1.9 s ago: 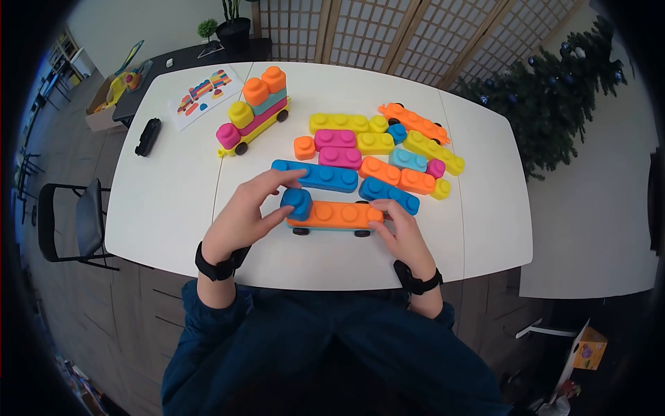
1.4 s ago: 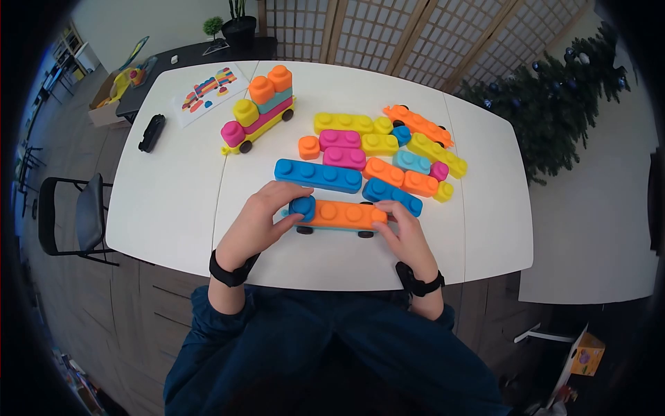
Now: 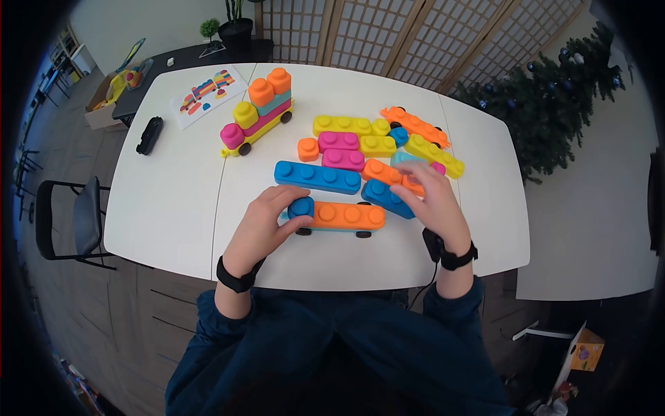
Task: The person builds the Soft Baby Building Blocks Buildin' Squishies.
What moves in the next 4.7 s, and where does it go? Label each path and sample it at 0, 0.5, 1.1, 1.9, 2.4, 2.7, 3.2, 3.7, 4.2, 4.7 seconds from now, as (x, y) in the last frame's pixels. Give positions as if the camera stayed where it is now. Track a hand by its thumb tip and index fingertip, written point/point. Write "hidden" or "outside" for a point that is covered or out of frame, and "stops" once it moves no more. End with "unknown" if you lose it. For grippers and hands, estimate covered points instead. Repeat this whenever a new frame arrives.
yellow three-stud block: (342, 125) (340, 125) (356, 112) (353, 211) stops
pink two-stud block: (338, 140) (338, 140) (338, 140) (338, 140) (338, 140) (338, 140) (338, 140) (338, 140) (341, 125) (317, 194)
left hand: (309, 219)/(307, 189) (303, 217)/(301, 194) (305, 218)/(302, 197) (302, 222)/(300, 191) (307, 216)/(307, 185) (306, 217)/(306, 185) (306, 217)/(305, 184) (330, 143)/(331, 126) (327, 128)/(327, 116) (297, 200)/(305, 177)
right hand: (393, 187)/(397, 166) (365, 127)/(369, 119) (383, 117)/(388, 103) (379, 217)/(380, 196) (370, 215)/(372, 192) (368, 217)/(370, 194) (369, 218)/(370, 193) (376, 216)/(380, 195) stops

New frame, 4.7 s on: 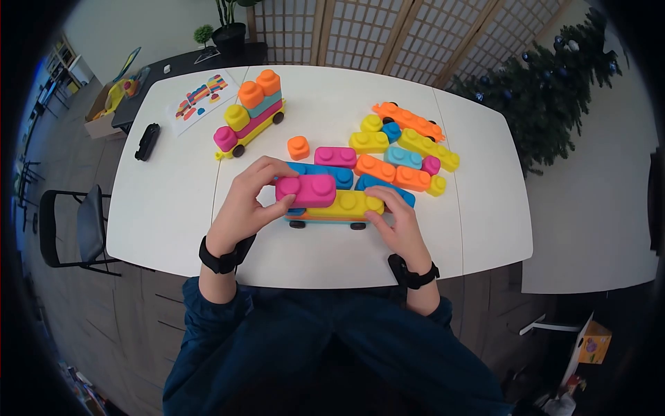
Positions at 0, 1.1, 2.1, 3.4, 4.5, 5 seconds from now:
yellow three-stud block: (349, 205) (349, 205) (345, 205) (344, 206) (335, 216) (335, 216)
pink two-stud block: (306, 190) (305, 198) (300, 198) stops
pink two-stud block: (335, 156) (335, 156) (335, 156) (333, 153) (354, 197) (353, 196)
left hand: (286, 198)/(293, 174) (300, 207)/(306, 187) (299, 212)/(293, 179) (298, 210)/(293, 179) stops
right hand: (366, 211)/(368, 190) (367, 211)/(366, 189) (364, 211)/(363, 190) (347, 156)/(350, 143) (362, 205)/(359, 183) (359, 206)/(359, 182)

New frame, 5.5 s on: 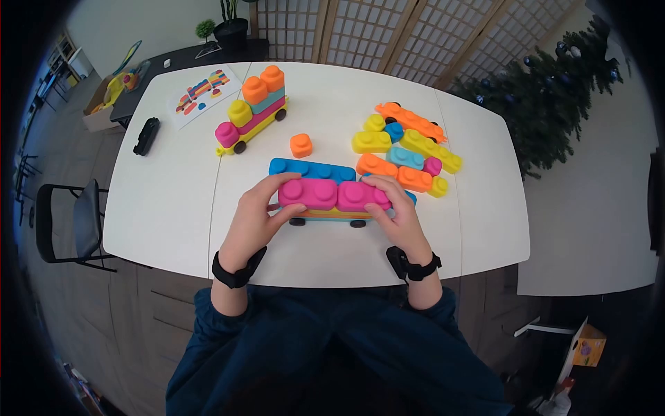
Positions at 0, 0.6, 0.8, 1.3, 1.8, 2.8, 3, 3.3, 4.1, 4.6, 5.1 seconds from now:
blue three-stud block: (409, 198) (398, 196) (395, 181) (395, 156) (413, 205) (403, 202) stops
long blue four-stud block: (313, 170) (313, 170) (313, 170) (313, 170) (313, 168) (344, 176) (343, 180) (341, 181) stops
small orange one-stud block: (300, 145) (300, 145) (300, 145) (300, 145) (300, 145) (300, 145) (300, 145) (300, 145) (300, 145) (274, 140) (292, 173)
left hand: (306, 204)/(298, 172) (302, 199)/(294, 169) (303, 198)/(295, 168) (310, 200)/(300, 165) (279, 181)/(284, 153) (307, 187)/(301, 155) (304, 193)/(299, 157) (304, 195)/(299, 157) (303, 148)/(300, 124) (264, 150)/(272, 116) (284, 188)/(298, 151)
right hand: (363, 204)/(365, 179) (398, 209)/(408, 190) (402, 204)/(413, 187) (408, 183)/(417, 157) (426, 219)/(433, 197) (385, 187)/(390, 157) (385, 193)/(391, 163) (380, 194)/(387, 168) stops

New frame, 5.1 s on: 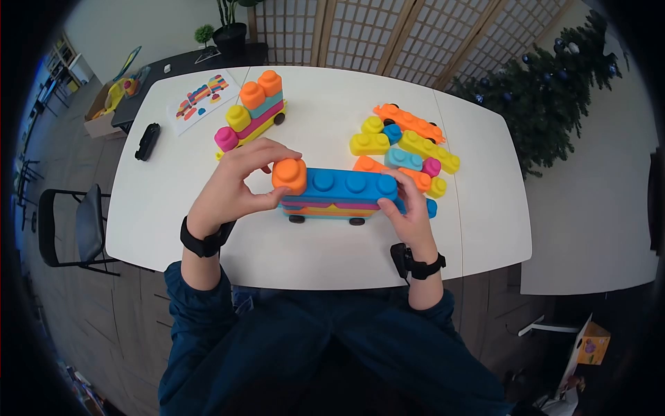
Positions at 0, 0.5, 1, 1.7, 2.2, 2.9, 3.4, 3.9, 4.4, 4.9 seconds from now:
teal wheeled base with long orange block: (327, 216) (324, 216) (326, 127) (336, 105) stops
yellow three-stud block: (338, 211) (334, 211) (341, 117) (348, 95) stops
pink two-stud block: (308, 205) (303, 204) (300, 97) (322, 82) stops
pink two-stud block: (355, 206) (355, 206) (361, 112) (363, 88) stops
long blue four-stud block: (337, 186) (332, 186) (337, 83) (345, 70) stops
small orange one-stud block: (289, 176) (285, 174) (281, 53) (314, 52) stops
orange wheeled base: (410, 123) (410, 123) (410, 123) (410, 123) (410, 123) (410, 123) (410, 112) (361, 173) (332, 211) (336, 208)
yellow train car with stepped blocks: (251, 118) (251, 118) (251, 118) (251, 118) (270, 105) (258, 109) stops
left hand: (282, 191)/(296, 154) (291, 213)/(288, 174) (289, 108)/(282, 73) (294, 70)/(283, 45) (271, 86)/(269, 71) (291, 109)/(290, 100) (308, 186)/(303, 183) (308, 202)/(296, 157) (310, 223)/(313, 191) (307, 218)/(309, 188)
right hand: (376, 198)/(383, 170) (363, 215)/(365, 190) (368, 135)/(380, 105) (367, 106)/(369, 90) (368, 108)/(371, 97) (397, 108)/(399, 94) (416, 125)/(416, 109) (372, 184)/(364, 153) (336, 215)/(326, 193) (372, 215)/(375, 194)

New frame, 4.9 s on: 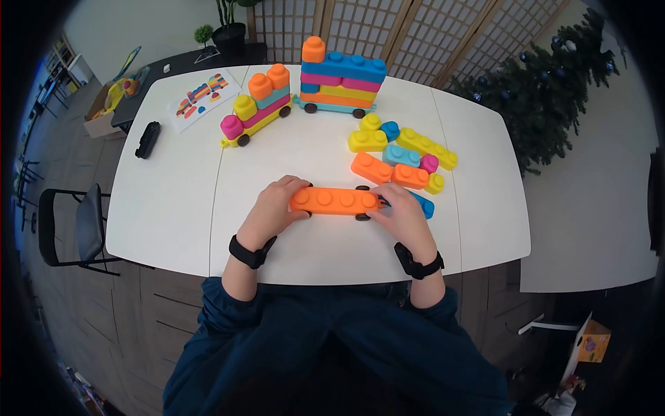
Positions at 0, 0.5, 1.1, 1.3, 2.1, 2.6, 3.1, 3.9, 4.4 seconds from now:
blue three-stud block: (420, 205) (420, 205) (420, 205) (420, 205) (403, 200) (330, 188) (316, 192) (323, 190) (324, 192)
orange wheeled base: (335, 201) (334, 197) (334, 197) (333, 197) (332, 198) (325, 206) (320, 207) (333, 206) (334, 208)
left hand: (306, 213)/(308, 184) (305, 209)/(306, 182) (304, 209)/(306, 181) (304, 209)/(306, 182) (299, 208)/(303, 183) (307, 208)/(303, 163) (298, 203)/(301, 178) stops
right hand: (371, 210)/(373, 189) (372, 204)/(372, 188) (371, 204)/(372, 188) (370, 204)/(372, 188) (410, 217)/(416, 194) (351, 201)/(344, 174) (336, 205)/(329, 179) (413, 169)/(417, 155) (437, 188)/(442, 174)

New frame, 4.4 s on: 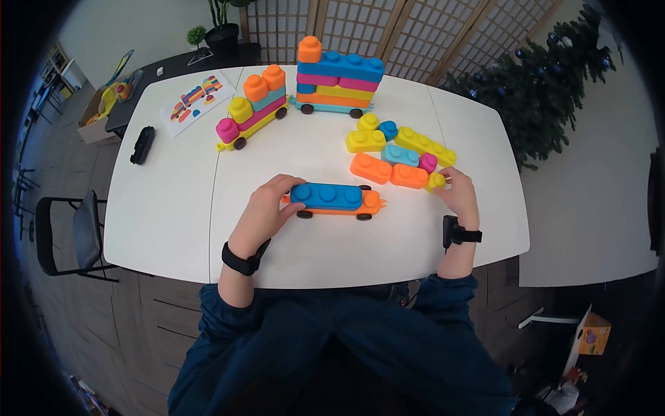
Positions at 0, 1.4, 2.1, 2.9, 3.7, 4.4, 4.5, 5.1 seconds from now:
small yellow one-stud block: (436, 182) (369, 194) (370, 195) (370, 195) (370, 195) (370, 195) (370, 195) (367, 207)
orange two-stud block: (371, 168) (371, 168) (371, 167) (314, 189) stops
orange two-stud block: (409, 177) (409, 177) (409, 177) (409, 177) (409, 177) (396, 168) (379, 175) (365, 189)
left hand: (302, 205)/(303, 182) (299, 204)/(299, 182) (303, 202)/(293, 174) (302, 206)/(292, 179) (307, 202)/(295, 166) (304, 203)/(299, 171) stops
right hand: (436, 187)/(442, 172) (369, 204)/(368, 180) (383, 172)/(390, 159) (327, 190)/(331, 172) (358, 174)/(365, 154) (410, 165)/(412, 158) (393, 172)/(395, 163) (372, 189)/(374, 173)

